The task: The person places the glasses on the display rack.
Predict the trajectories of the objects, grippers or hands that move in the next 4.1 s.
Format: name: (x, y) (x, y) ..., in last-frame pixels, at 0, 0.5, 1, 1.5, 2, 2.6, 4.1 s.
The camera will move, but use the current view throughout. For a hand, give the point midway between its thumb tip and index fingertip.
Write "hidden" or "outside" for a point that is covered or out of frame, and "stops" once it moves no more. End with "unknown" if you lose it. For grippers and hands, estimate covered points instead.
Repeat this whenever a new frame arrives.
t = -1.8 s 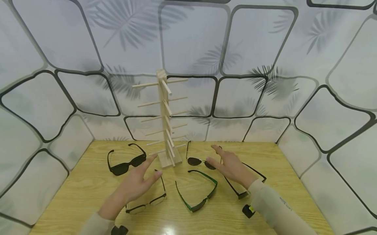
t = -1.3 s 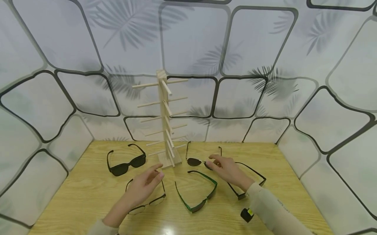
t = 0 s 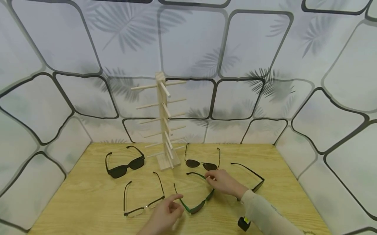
green-framed sunglasses: (204, 201) (203, 201) (201, 200) (194, 195) (187, 184) (181, 173) (172, 155)
left hand: (184, 201) (190, 206) (186, 202) (179, 196) (171, 182) (165, 169) (156, 153)
right hand: (205, 178) (206, 181) (206, 179) (202, 175) (196, 165) (191, 154) (181, 145)

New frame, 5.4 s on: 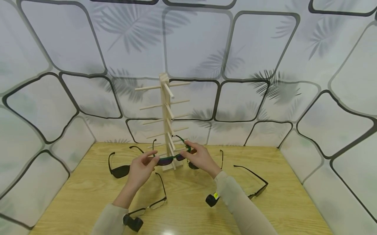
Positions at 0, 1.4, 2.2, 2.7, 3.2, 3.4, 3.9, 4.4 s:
clear-lens eyeglasses: (148, 207) (148, 207) (148, 207) (148, 207) (147, 207) (147, 207) (142, 207) (135, 206)
left hand: (158, 154) (135, 176) (127, 196) (131, 200) (131, 202) (132, 202) (126, 199) (116, 196)
right hand: (182, 146) (183, 166) (165, 191) (163, 192) (163, 193) (162, 194) (160, 194) (154, 192)

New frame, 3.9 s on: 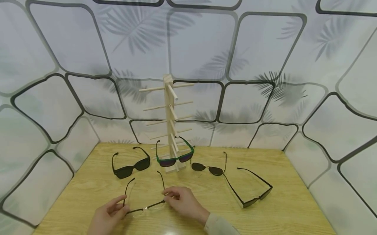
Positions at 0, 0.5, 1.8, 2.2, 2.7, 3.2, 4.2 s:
clear-lens eyeglasses: (145, 208) (138, 207) (148, 186) (158, 179) (168, 172) (172, 166) (175, 158)
left hand: (129, 200) (119, 197) (129, 174) (138, 166) (149, 162) (153, 158) (157, 152)
right hand: (163, 195) (157, 194) (169, 171) (179, 164) (187, 159) (189, 153) (190, 144)

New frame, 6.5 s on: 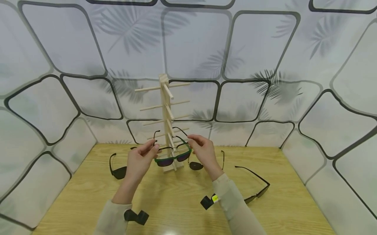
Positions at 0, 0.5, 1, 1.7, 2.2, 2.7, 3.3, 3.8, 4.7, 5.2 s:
left hand: (157, 142) (157, 143) (157, 142) (150, 149) (157, 165) (179, 175) (201, 186) (219, 192) (238, 196) (240, 196)
right hand: (188, 138) (187, 138) (187, 138) (197, 140) (214, 146) (229, 154) (245, 162) (262, 166) (267, 172) (265, 174)

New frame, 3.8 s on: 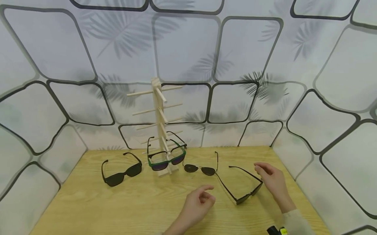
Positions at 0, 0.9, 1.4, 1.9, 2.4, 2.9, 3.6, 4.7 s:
black thin-armed sunglasses: (250, 194) (250, 194) (250, 193) (250, 194) (251, 196) (253, 191) (243, 181) (220, 163)
left hand: (215, 192) (233, 195) (235, 195) (235, 195) (235, 194) (236, 186) (226, 173) (199, 157)
right hand: (254, 165) (259, 170) (257, 172) (256, 176) (259, 180) (262, 175) (255, 165) (232, 148)

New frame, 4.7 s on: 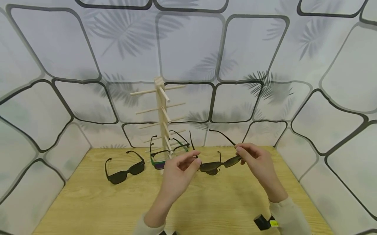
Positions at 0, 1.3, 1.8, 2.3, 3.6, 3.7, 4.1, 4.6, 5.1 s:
black thin-armed sunglasses: (223, 164) (193, 151) (183, 145) (175, 140) (170, 135) stops
left hand: (202, 157) (168, 146) (158, 138) (151, 134) (148, 129) stops
right hand: (235, 149) (206, 134) (196, 129) (190, 124) (184, 122) stops

